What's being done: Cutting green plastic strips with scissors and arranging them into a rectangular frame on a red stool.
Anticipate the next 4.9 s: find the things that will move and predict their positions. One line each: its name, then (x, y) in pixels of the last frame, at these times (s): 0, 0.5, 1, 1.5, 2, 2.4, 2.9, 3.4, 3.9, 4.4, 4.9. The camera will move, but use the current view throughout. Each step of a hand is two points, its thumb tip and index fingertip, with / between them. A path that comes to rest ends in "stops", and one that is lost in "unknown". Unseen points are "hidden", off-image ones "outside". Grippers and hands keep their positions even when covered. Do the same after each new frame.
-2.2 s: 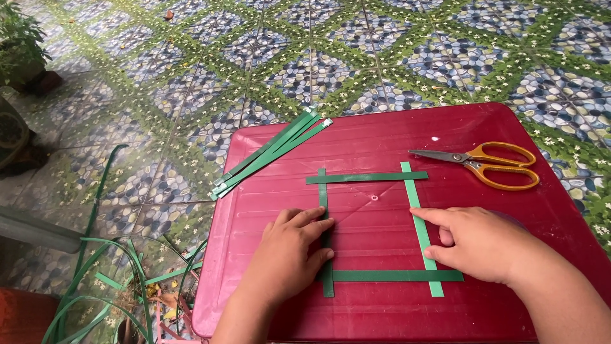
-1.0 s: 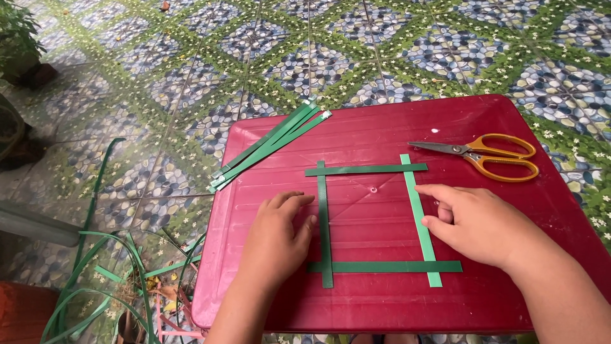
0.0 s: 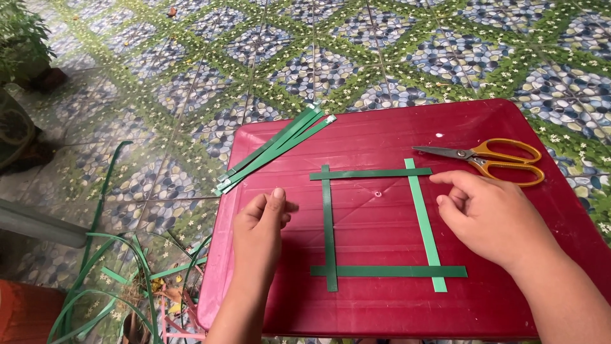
left hand: (281, 191)/(290, 207) (254, 190)/(275, 190) (267, 188)/(277, 199) (259, 186)/(279, 208) (262, 188)/(281, 212) (261, 188)/(281, 210) (260, 188)/(280, 210) (339, 210)/(342, 192) (357, 208)/(359, 199) (344, 188)/(339, 192) (270, 184)/(185, 163)
right hand: (446, 198)/(433, 184) (460, 187)/(451, 172) (460, 186)/(451, 171) (458, 186)/(450, 171) (460, 186)/(450, 170) (458, 187)/(449, 170) (458, 185)/(448, 170) (451, 189)/(442, 172) stops

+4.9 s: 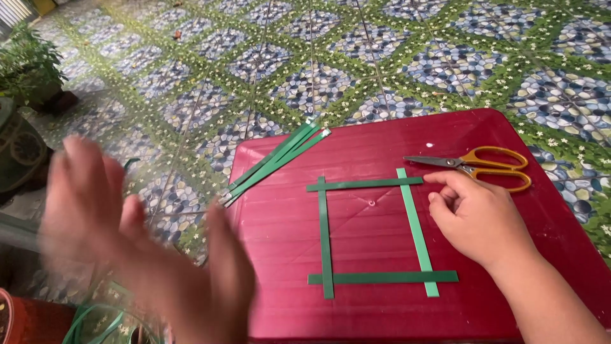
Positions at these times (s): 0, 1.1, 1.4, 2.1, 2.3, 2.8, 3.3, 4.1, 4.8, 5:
left hand: (264, 193)/(188, 178) (335, 248)/(323, 214) (337, 252)/(324, 214) (336, 251)/(327, 215) (336, 251)/(327, 215) (336, 251)/(327, 215) (337, 251)/(328, 215) (336, 248)/(329, 213) (314, 218)/(307, 198) (302, 209)/(299, 193)
right hand: (438, 194)/(428, 180) (420, 228)/(415, 208) (417, 240)/(410, 209) (419, 243)/(411, 209) (419, 243)/(410, 209) (418, 242)/(410, 209) (418, 243)/(409, 209) (417, 240)/(411, 208) (424, 212)/(418, 194) (432, 202)/(427, 195)

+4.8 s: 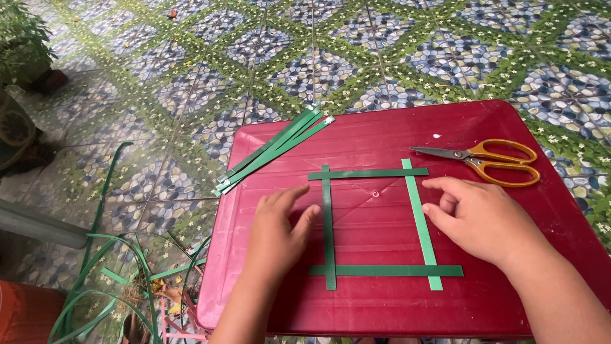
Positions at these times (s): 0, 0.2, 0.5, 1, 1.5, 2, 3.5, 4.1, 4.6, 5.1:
left hand: (316, 208)/(308, 188) (304, 199)/(301, 182) (281, 188)/(285, 199) (276, 201)/(286, 186) (278, 199)/(285, 188) (247, 172)/(250, 161) (309, 214)/(310, 201) (335, 240)/(328, 207) (336, 241)/(331, 208) (330, 232)/(325, 203)
right hand: (430, 205)/(424, 187) (439, 196)/(434, 188) (452, 187)/(444, 185) (465, 181)/(456, 176) (512, 174)/(505, 170) (498, 173)/(487, 164) (472, 179)/(464, 167) (425, 220)/(415, 202) (425, 226)/(413, 207) (439, 201)/(429, 189)

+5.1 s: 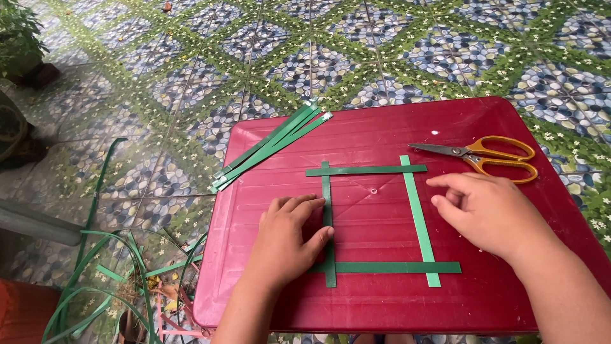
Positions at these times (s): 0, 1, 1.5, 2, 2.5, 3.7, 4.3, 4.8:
left hand: (330, 231)/(324, 201) (334, 237)/(324, 203) (333, 238)/(325, 203) (331, 238)/(324, 203) (292, 197)/(294, 186) (280, 189)/(291, 192) (292, 194)/(289, 193) (291, 194)/(287, 191)
right hand: (439, 199)/(430, 187) (447, 191)/(435, 180) (449, 191)/(436, 178) (449, 190)/(437, 178) (448, 190)/(437, 178) (461, 181)/(449, 171) stops

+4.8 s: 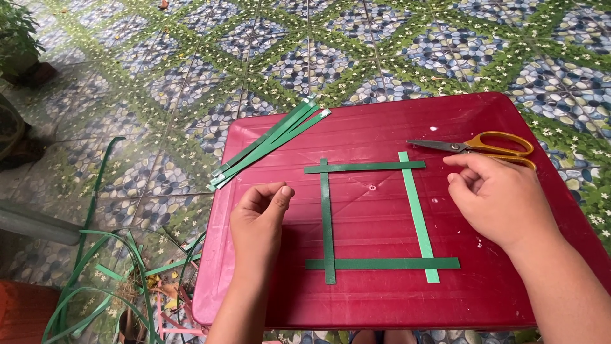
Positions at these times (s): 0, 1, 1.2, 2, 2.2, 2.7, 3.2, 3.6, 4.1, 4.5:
left hand: (289, 190)/(285, 188) (289, 191)/(284, 188) (290, 190)/(283, 196) (282, 191)/(277, 195) (282, 192)/(275, 202) (296, 193)/(288, 199) (291, 190)/(288, 198) (285, 187)/(293, 196) (283, 186)/(288, 200) (312, 220)/(303, 204)
right hand: (458, 178)/(447, 166) (457, 179)/(447, 167) (457, 179)/(446, 168) (458, 179)/(447, 167) (457, 178)/(447, 168) (456, 179)/(446, 168) (455, 180)/(445, 168) (453, 181)/(443, 171) (427, 237)/(463, 238) (428, 261)/(464, 246)

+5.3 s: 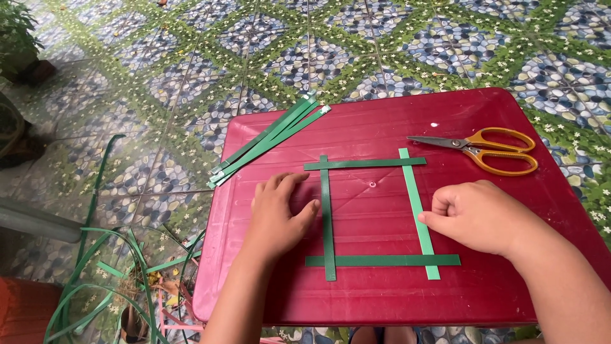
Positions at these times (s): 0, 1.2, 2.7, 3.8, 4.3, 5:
dark green plastic strip: (365, 163) (371, 162) (351, 161) (369, 162) stops
left hand: (315, 203)/(307, 175) (351, 193)/(343, 162) (374, 185)/(365, 159) (320, 148)/(330, 135) (299, 204)/(302, 191) (325, 286)/(328, 215)
right hand: (422, 216)/(451, 229) (418, 181)/(426, 166) (401, 207)/(410, 144) (461, 109)/(463, 88) (458, 186)/(453, 179) (411, 215)/(409, 198)

